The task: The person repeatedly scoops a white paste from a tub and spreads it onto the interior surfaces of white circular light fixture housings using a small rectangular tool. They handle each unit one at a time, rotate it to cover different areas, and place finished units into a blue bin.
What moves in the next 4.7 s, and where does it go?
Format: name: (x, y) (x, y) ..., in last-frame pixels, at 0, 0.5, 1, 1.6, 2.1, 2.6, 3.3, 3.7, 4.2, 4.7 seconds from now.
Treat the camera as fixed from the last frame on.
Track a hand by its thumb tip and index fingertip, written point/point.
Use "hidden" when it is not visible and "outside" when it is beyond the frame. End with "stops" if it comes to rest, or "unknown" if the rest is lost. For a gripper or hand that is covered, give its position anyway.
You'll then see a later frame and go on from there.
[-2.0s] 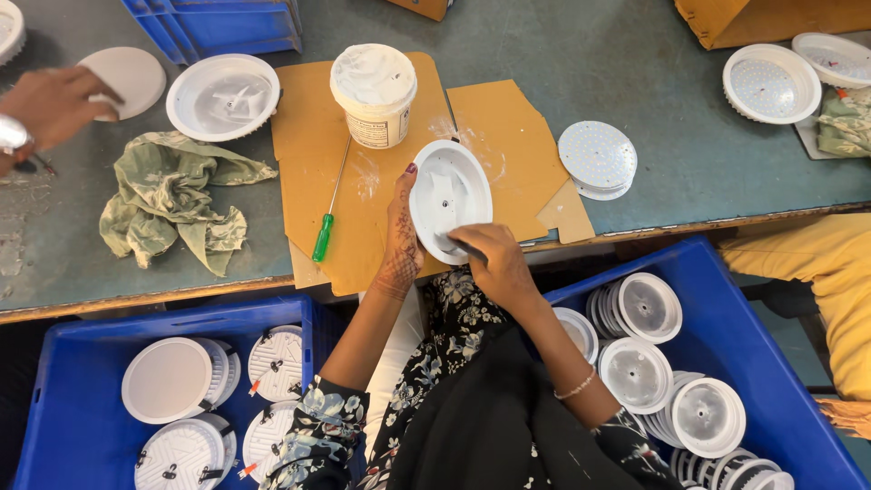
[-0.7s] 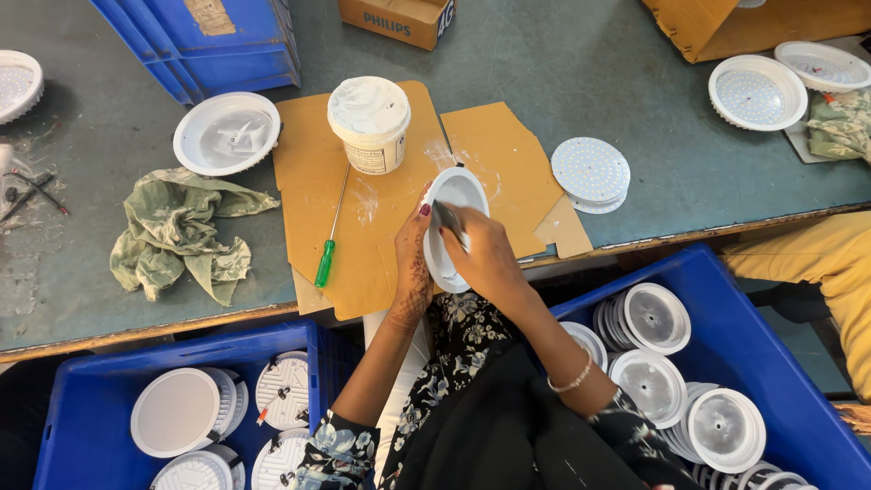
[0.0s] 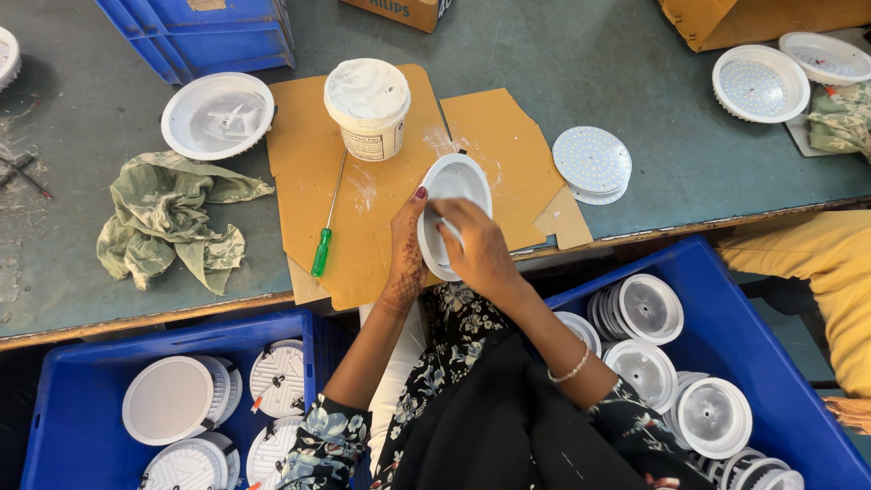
white round light housing: (453, 216) (453, 214) (454, 216) (450, 217) (449, 220) (453, 217) (450, 214) (445, 215) (433, 213) (433, 213)
small rectangular metal scraper: (446, 222) (481, 234) (465, 246) (462, 239) (466, 183) (477, 196) (439, 228) (501, 216) (691, 234) (715, 246)
round LED board: (592, 159) (592, 159) (592, 159) (592, 159) (592, 159) (592, 159) (592, 159) (592, 159) (592, 159) (609, 136)
left hand: (418, 193)/(433, 178) (414, 186)/(436, 180) (421, 194)/(441, 184) (414, 197)/(436, 189) (414, 200)/(437, 191) (411, 197)/(433, 187) (415, 191)/(428, 180) (404, 185)/(401, 171) (587, 172)/(575, 116) (637, 171)/(614, 83)
right hand: (448, 227)/(436, 201) (494, 248)/(478, 226) (461, 260)/(457, 224) (471, 256)/(465, 229) (458, 195)/(464, 198) (484, 209)/(475, 193) (457, 243)/(432, 217) (514, 228)/(504, 212) (684, 241)/(691, 231) (709, 252)/(718, 242)

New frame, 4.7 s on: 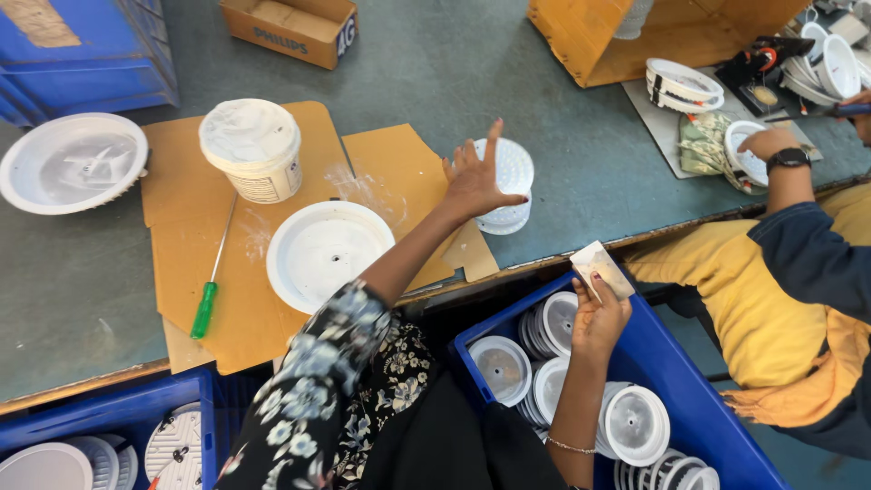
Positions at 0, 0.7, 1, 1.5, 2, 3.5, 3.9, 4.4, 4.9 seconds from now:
small rectangular metal scraper: (602, 271) (228, 117) (239, 134) (216, 117) (229, 107) (372, 251) (353, 308) (383, 255) (376, 290)
round LED board: (498, 171) (198, 238) (199, 233) (203, 232) (207, 231) (324, 286) (330, 285) (348, 284) (344, 280)
left hand: (524, 204)/(495, 123) (97, 273)/(202, 194) (96, 267)/(205, 190) (95, 263)/(205, 189) (105, 260)/(210, 191) (285, 308)/(325, 252) (298, 297)/(328, 253) (324, 291)/(343, 251) (308, 270)/(347, 254)
right hand: (597, 277)/(604, 267) (235, 115)/(221, 106) (250, 128)/(232, 126) (229, 138)/(214, 105) (235, 116)/(233, 90) (364, 259)/(361, 239) (343, 306)/(335, 285) (367, 259)/(375, 250) (356, 287)/(351, 265)

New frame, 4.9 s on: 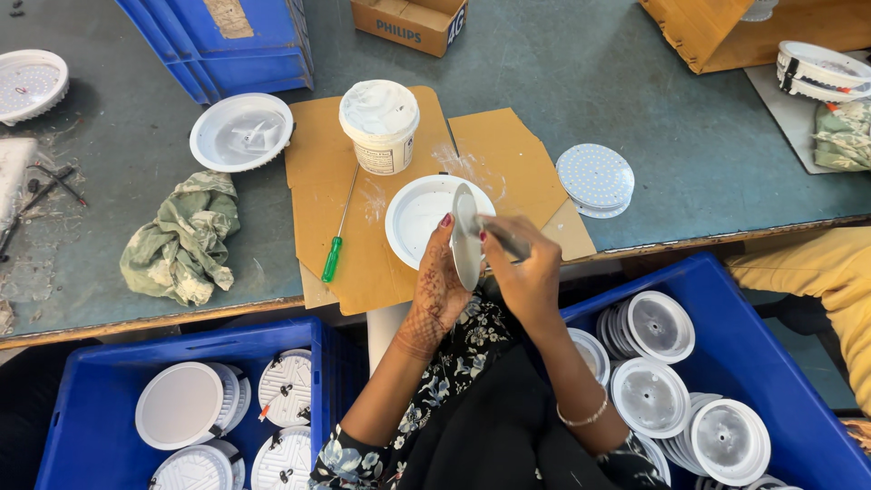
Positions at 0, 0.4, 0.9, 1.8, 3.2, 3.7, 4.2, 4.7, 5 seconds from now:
small rectangular metal scraper: (504, 240) (472, 241) (472, 266) (484, 287) (501, 226) (497, 216) (497, 210) (477, 279) (500, 235)
left hand: (444, 219)/(471, 211) (428, 211)/(469, 213) (424, 209)/(482, 216) (410, 218)/(467, 217) (424, 232)/(446, 204) (469, 260)/(465, 204) (438, 252)/(449, 212) (411, 235)/(457, 214) (404, 224)/(452, 207)
right hand: (486, 236)/(483, 216) (473, 245)/(462, 226) (472, 260)/(458, 248) (477, 280)/(463, 272) (492, 231)/(496, 222) (483, 221)/(489, 213) (487, 212)/(494, 204) (478, 272)/(464, 254) (503, 240)/(488, 223)

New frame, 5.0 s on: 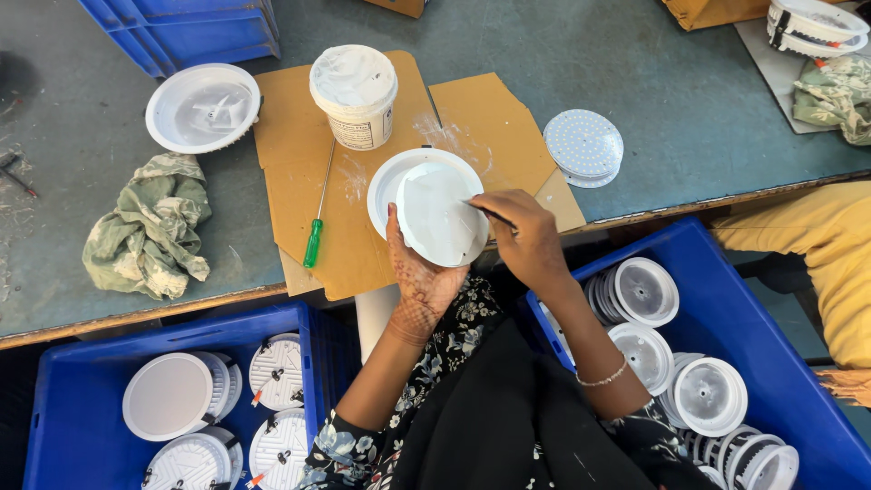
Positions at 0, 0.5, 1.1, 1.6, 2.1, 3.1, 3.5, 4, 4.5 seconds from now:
white round light housing: (423, 199) (423, 199) (423, 199) (423, 199) (423, 199) (426, 201) (429, 198) (473, 152) outside
small rectangular metal scraper: (490, 214) (477, 250) (457, 256) (483, 184) (492, 222) (679, 137) stops
round LED board: (441, 214) (434, 202) (446, 208) (457, 217) (453, 219) (429, 202) (431, 202) (473, 153) outside
left hand: (387, 206)/(437, 184) (383, 195)/(433, 169) (393, 190)/(451, 174) (406, 199)/(464, 181) (403, 202)/(462, 190) (465, 221)/(439, 177) (401, 206)/(368, 176) (437, 167)/(426, 151) (571, 20)/outside
right hand: (493, 219)/(476, 201) (487, 257)/(470, 237) (466, 254)/(444, 232) (482, 186)/(469, 169) (491, 223)/(475, 204) (677, 139)/(685, 132) (679, 143)/(686, 137) (677, 143)/(682, 137) (682, 136)/(688, 129)

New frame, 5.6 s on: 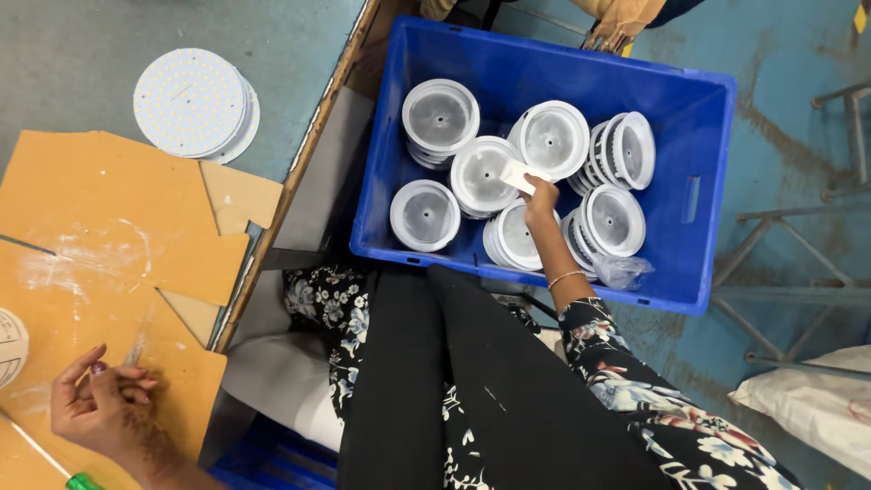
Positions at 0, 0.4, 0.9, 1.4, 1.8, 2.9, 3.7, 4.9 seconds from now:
small rectangular metal scraper: (521, 177) (543, 164) (548, 159) (350, 140) (70, 347) outside outside (35, 403)
white round light housing: (553, 137) (553, 138) (555, 135) (340, 84) (122, 335) (120, 335) (115, 343) (124, 332)
left hand: (104, 366)/(109, 360) (102, 362)/(110, 358) (76, 374)/(82, 362) outside outside outside outside outside/(6, 408)
right hand: (525, 166)/(528, 161) (553, 153)/(555, 148) (552, 149)/(558, 141) (359, 146)/(352, 135) (65, 346)/(65, 336) outside outside (106, 395)/(40, 413)

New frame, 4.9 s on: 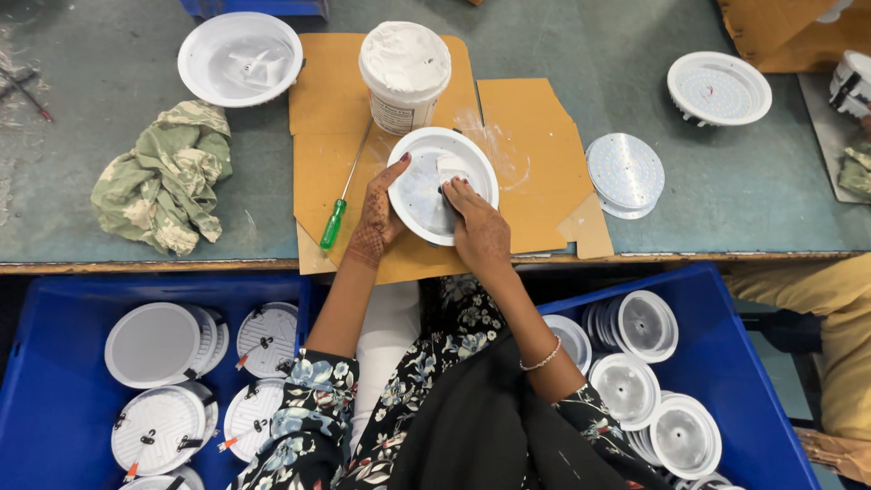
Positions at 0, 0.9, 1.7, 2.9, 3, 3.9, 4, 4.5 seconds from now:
small rectangular metal scraper: (450, 177) (512, 177) (479, 231) (497, 209) (483, 201) (485, 204) (483, 234) (497, 214)
white round light housing: (442, 185) (481, 209) (480, 200) (485, 216) stops
left hand: (402, 161)/(421, 154) (479, 192)/(477, 152) (461, 153)/(480, 136) (465, 188)/(469, 158) (461, 186)/(468, 157) (462, 172)/(475, 151) stops
right hand: (462, 214)/(446, 183) (508, 176)/(508, 168) (488, 248)/(460, 232) (491, 215)/(489, 185) (485, 207)/(478, 182) (498, 219)/(485, 199) (493, 248)/(480, 226) (506, 224)/(496, 206)

